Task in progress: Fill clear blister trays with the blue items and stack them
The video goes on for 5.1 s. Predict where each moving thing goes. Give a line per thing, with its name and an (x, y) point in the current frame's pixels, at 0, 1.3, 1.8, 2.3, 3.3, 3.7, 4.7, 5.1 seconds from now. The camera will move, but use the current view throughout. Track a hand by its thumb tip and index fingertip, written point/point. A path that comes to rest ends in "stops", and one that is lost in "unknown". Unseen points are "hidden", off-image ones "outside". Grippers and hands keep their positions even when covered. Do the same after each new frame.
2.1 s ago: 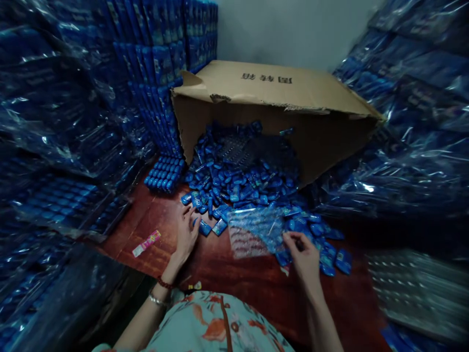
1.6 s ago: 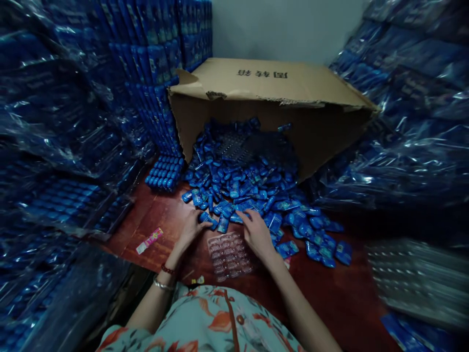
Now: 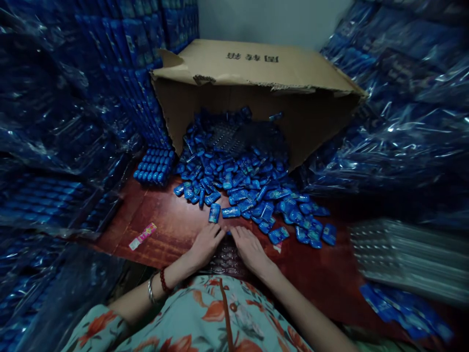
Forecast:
clear blister tray: (226, 255) (220, 246) stops
small blue packet: (214, 213) (215, 236) (208, 233) (210, 232) (216, 233) stops
small blue packet: (231, 212) (230, 220) (238, 220) (242, 232) (222, 230) stops
small blue packet: hidden hidden hidden hidden (202, 198) (201, 196) (211, 219) (219, 237)
left hand: (220, 240)/(229, 232) (212, 241)/(217, 236) (203, 238)/(210, 231) (201, 240)/(210, 232) (200, 214)/(204, 207) (204, 199)/(204, 191) (215, 246)/(223, 243) (201, 223)/(205, 217)
right hand: (238, 241)/(228, 231) (238, 228)/(232, 218) (242, 227)/(242, 220) (246, 234)/(247, 225) (232, 232)/(227, 221) (214, 198)/(207, 195) (231, 250)/(221, 240) (232, 242)/(229, 229)

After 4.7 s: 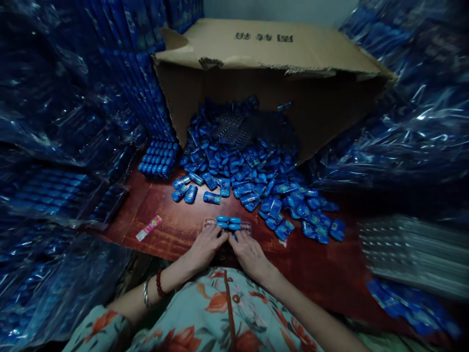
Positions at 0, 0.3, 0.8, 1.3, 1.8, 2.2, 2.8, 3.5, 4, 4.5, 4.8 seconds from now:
small blue packet: (211, 208) (214, 223) stops
small blue packet: (212, 198) (212, 198) (208, 197) hidden hidden hidden (210, 229) stops
small blue packet: hidden hidden hidden (270, 224) (245, 236) (235, 236) (222, 232) stops
small blue packet: (191, 195) (191, 195) (191, 195) (191, 195) (191, 195) (191, 195) (191, 194) (208, 235) (209, 234) stops
small blue packet: hidden hidden hidden hidden hidden hidden (241, 193) (254, 244) (232, 246) (224, 239) (220, 235)
left hand: (221, 238)/(229, 236) (206, 216)/(210, 209) (207, 201)/(207, 196) (216, 245)/(227, 235) (214, 236)/(224, 235) (221, 239)/(228, 236) (198, 201)/(194, 189) (204, 239)/(209, 234) (213, 246)/(220, 246) (213, 243)/(221, 237) (199, 223)/(203, 215)
right hand: (237, 242)/(226, 233) (238, 235)/(235, 223) (227, 191)/(217, 190) (275, 213)/(275, 211) (250, 241)/(245, 234) (235, 238)/(228, 234) (250, 204)/(241, 199) (259, 236)/(253, 234) (244, 253)/(235, 245) (229, 243)/(222, 240) (236, 233)/(226, 224)

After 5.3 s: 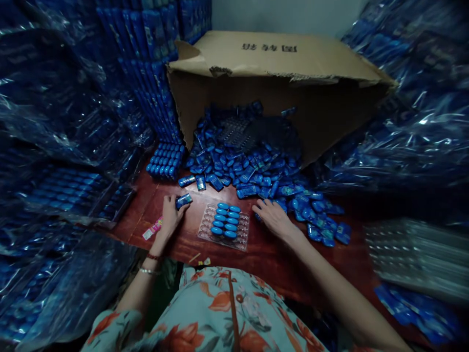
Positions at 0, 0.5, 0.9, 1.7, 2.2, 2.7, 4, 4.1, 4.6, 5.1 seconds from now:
small blue packet: (184, 200) (202, 236) (205, 237) hidden hidden (217, 232) stops
small blue packet: (260, 212) (241, 245) (242, 244) hidden hidden (229, 234) stops
small blue packet: hidden hidden hidden hidden hidden (215, 182) (201, 199) stops
small blue packet: hidden hidden hidden hidden hidden (265, 204) (250, 210) (251, 215) (254, 208) (250, 210)
left hand: (188, 203)/(181, 197) (200, 237)/(196, 231) (202, 240)/(205, 235) (214, 247)/(221, 248) (224, 228)/(225, 210) (207, 209)/(210, 198) (200, 198)/(197, 192) (200, 199)/(197, 193) (198, 197)/(197, 191) (201, 201)/(204, 194)
right hand: (260, 212)/(252, 211) (250, 244)/(249, 236) (249, 243)/(249, 238) (229, 247)/(222, 244) (228, 236)/(231, 213) (250, 221)/(245, 207) (252, 210)/(251, 205) (253, 212)/(254, 206) (257, 208)/(258, 201) (253, 213)/(253, 207)

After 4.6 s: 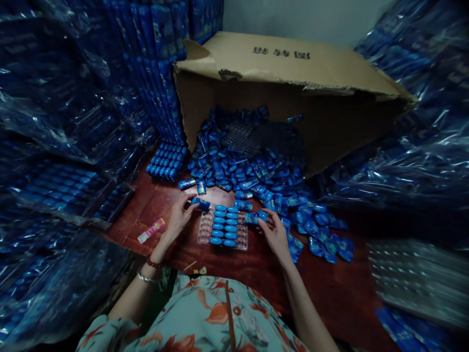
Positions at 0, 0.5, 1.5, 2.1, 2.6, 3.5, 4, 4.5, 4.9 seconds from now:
small blue packet: (201, 204) (203, 206) (211, 207) stops
small blue packet: (202, 187) (202, 187) (202, 187) (200, 188) (192, 208) (192, 230) (206, 215) stops
small blue packet: (243, 205) (243, 205) (243, 205) (239, 204) (255, 227) (245, 225) stops
small blue packet: hidden hidden hidden hidden hidden hidden (261, 214) (258, 215) (254, 199)
left hand: (198, 203)/(197, 196) (200, 207)/(204, 200) (208, 213)/(215, 211) (205, 188)/(202, 180) (198, 210)/(192, 200) (194, 220)/(194, 216) (203, 216)/(211, 211) (204, 218)/(214, 218) (196, 206)/(199, 198)
right hand: (258, 219)/(260, 211) (254, 223)/(254, 216) (243, 216)/(244, 214) (244, 207)/(236, 197) (259, 228)/(259, 221) (254, 231)/(251, 218) (266, 221)/(258, 209) (262, 212)/(259, 209) (251, 199)/(258, 200)

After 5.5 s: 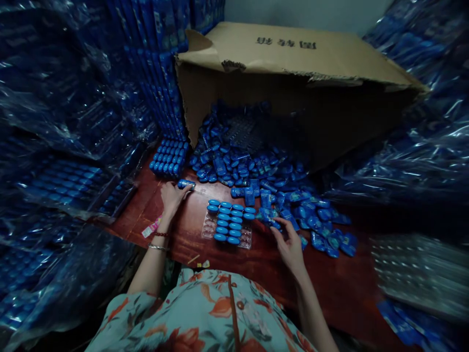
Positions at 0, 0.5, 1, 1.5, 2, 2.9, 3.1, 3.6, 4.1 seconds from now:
small blue packet: (186, 185) (183, 184) (197, 208) hidden hidden (218, 212) stops
small blue packet: (270, 219) (257, 223) stops
small blue packet: hidden hidden hidden hidden hidden (188, 201) (194, 217) (210, 221) hidden
small blue packet: hidden hidden hidden hidden (263, 204) (255, 232) (250, 231) (253, 229) (255, 227)
left hand: (190, 186)/(176, 184) (188, 184)/(181, 183) (197, 210)/(196, 206) (205, 223)/(212, 222) (217, 203)/(216, 201) (187, 203)/(183, 196) (193, 218)/(189, 215) (204, 224)/(211, 222) (211, 223)/(219, 219)
right hand: (273, 225)/(273, 219) (261, 229)/(257, 221) (257, 229)/(244, 222) (250, 227)/(242, 218) (258, 199)/(257, 195) (259, 239)/(256, 231) (257, 236)/(246, 228) (254, 234)/(245, 228) (268, 230)/(257, 218)

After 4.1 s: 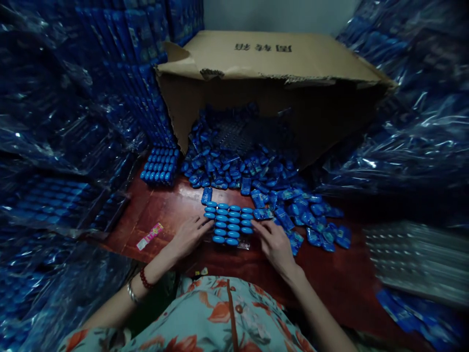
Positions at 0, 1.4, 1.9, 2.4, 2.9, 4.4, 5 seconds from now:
small blue packet: (207, 196) (199, 230) (209, 230) stops
small blue packet: (263, 214) (247, 237) (246, 236) stops
small blue packet: hidden hidden hidden (191, 182) (184, 199) (197, 242) (211, 234)
small blue packet: hidden hidden hidden (253, 197) (278, 224) (249, 243) (247, 240)
left hand: (206, 228)/(214, 223) (199, 232)/(203, 227) (207, 234)/(215, 228) (197, 187)/(195, 181) (184, 203)/(183, 197) (195, 247)/(196, 237) (200, 239)/(209, 235)
right hand: (263, 230)/(251, 219) (251, 240)/(245, 240) (250, 241)/(244, 234) (257, 202)/(254, 194) (274, 226)/(274, 213) (257, 248)/(245, 243) (258, 244)/(245, 238)

